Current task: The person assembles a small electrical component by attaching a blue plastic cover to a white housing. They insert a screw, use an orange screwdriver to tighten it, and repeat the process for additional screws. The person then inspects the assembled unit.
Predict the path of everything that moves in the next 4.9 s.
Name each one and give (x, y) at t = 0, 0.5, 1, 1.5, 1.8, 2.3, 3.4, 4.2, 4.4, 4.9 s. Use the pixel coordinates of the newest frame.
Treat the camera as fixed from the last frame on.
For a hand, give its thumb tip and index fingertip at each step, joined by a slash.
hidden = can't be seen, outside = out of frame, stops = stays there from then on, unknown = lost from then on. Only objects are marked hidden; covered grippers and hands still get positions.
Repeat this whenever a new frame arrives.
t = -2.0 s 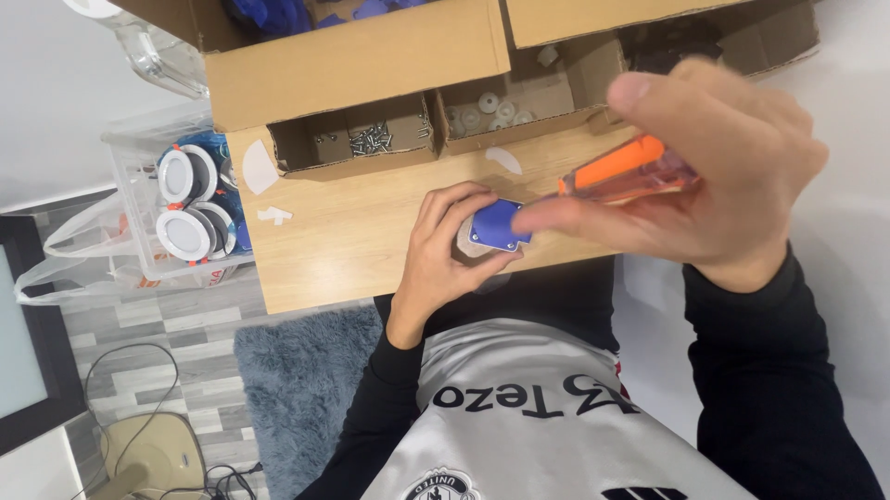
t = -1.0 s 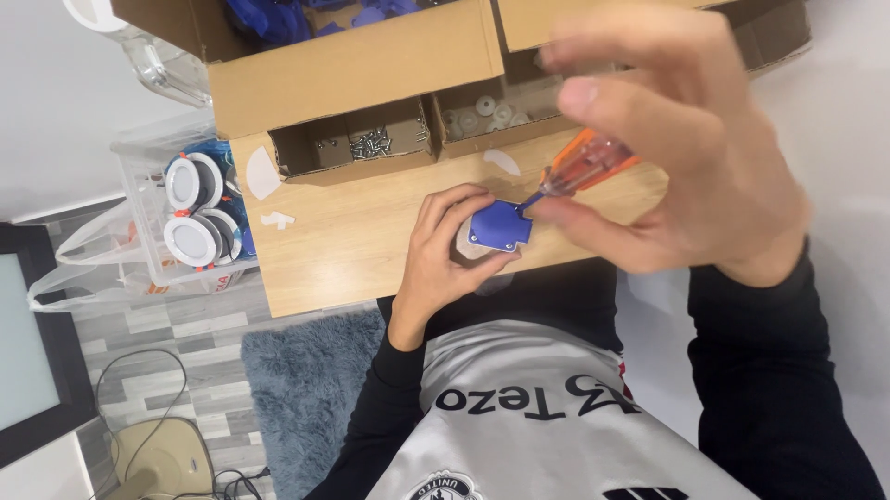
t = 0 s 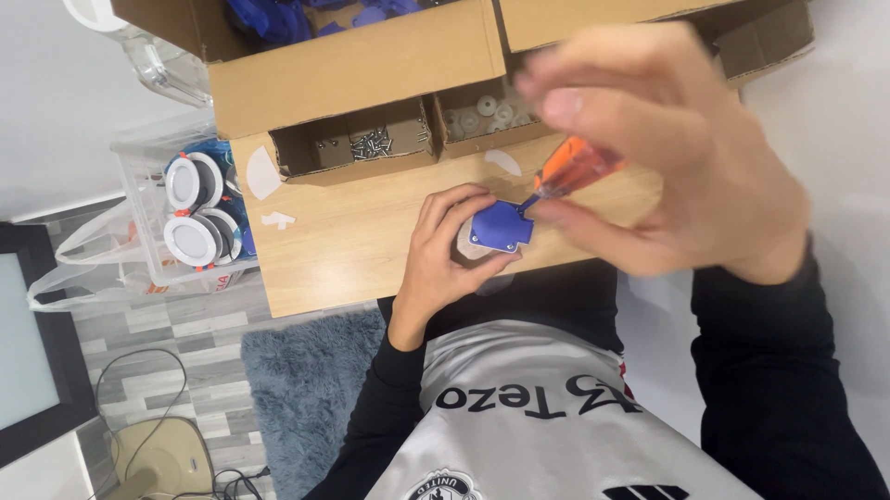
orange-handled screwdriver: hidden hidden hidden hidden hidden hidden (661, 282) (588, 219) (578, 223) (531, 253)
left hand: (520, 254)/(495, 200) (522, 254)/(495, 199) (522, 253)/(495, 199) (522, 254)/(495, 199) (521, 253)/(496, 199) (522, 255)/(496, 199) (527, 250)/(496, 204) (519, 258)/(491, 198) (503, 260)/(479, 201) (480, 231)/(483, 235)
right hand: (539, 195)/(558, 105) (534, 200)/(567, 114) (595, 200)/(540, 146) (518, 198)/(557, 120) (508, 222)/(570, 127) (565, 222)/(565, 151) (591, 256)/(594, 228) (659, 171)/(693, 150) (633, 178)/(663, 156) (569, 198)/(579, 177)

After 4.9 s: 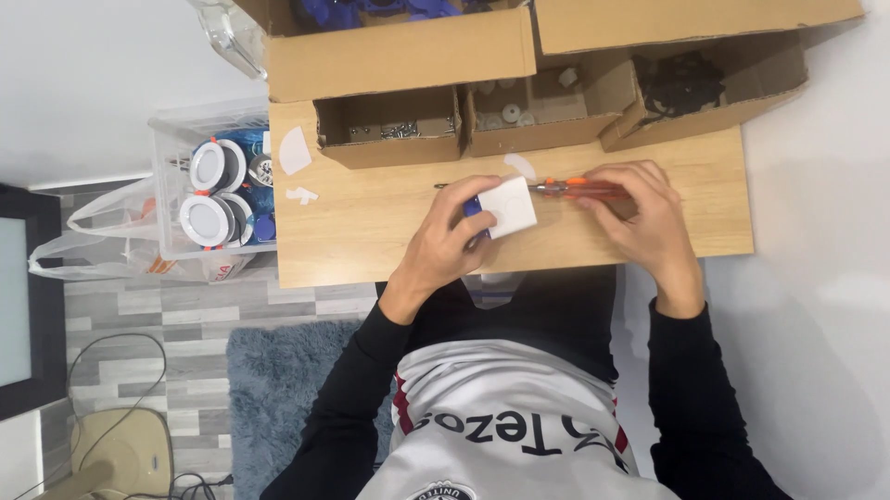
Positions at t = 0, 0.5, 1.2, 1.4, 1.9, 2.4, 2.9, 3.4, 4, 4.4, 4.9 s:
white housing with blue cover: (503, 208) (518, 229) (508, 229) (509, 232) (502, 220) (502, 214) (504, 225) (503, 226) (504, 223) (507, 224) (510, 232)
orange-handled screwdriver: (547, 187) (527, 229) stops
left hand: (491, 220)/(494, 218) (511, 248)/(511, 224) (516, 259)/(501, 202) (513, 255)/(504, 209) (510, 257)/(495, 193) (501, 249)/(490, 190) (508, 263)/(491, 190) (508, 261)/(494, 196) (509, 261)/(492, 192) (514, 266)/(495, 191) (517, 271)/(502, 199)
right hand: (577, 198)/(587, 178) (508, 248)/(516, 188) (514, 253)/(520, 187) (516, 256)/(520, 184) (522, 250)/(522, 174) (522, 242)/(523, 184) (523, 242)/(524, 185) (520, 243)/(525, 183) (524, 254)/(523, 188) (520, 248)/(522, 187) (527, 246)/(524, 193)

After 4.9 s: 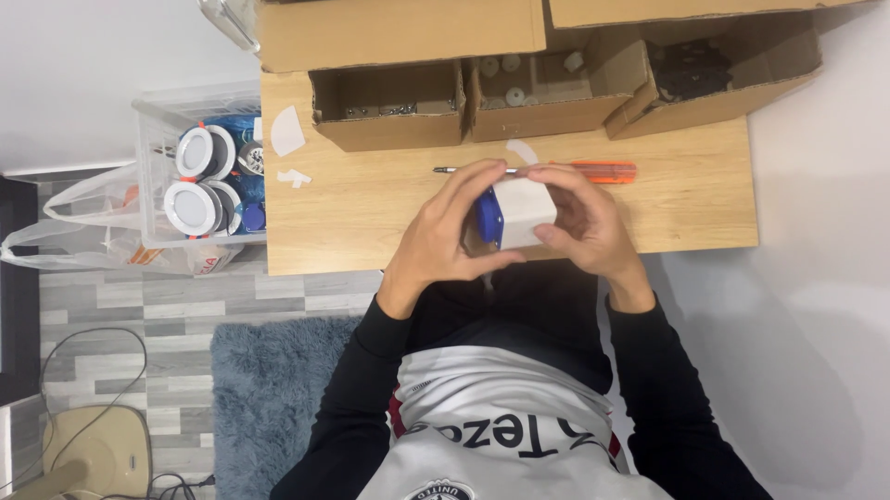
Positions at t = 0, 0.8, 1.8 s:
left hand: (525, 253)/(511, 175) (519, 239)/(512, 180) (504, 229)/(510, 190)

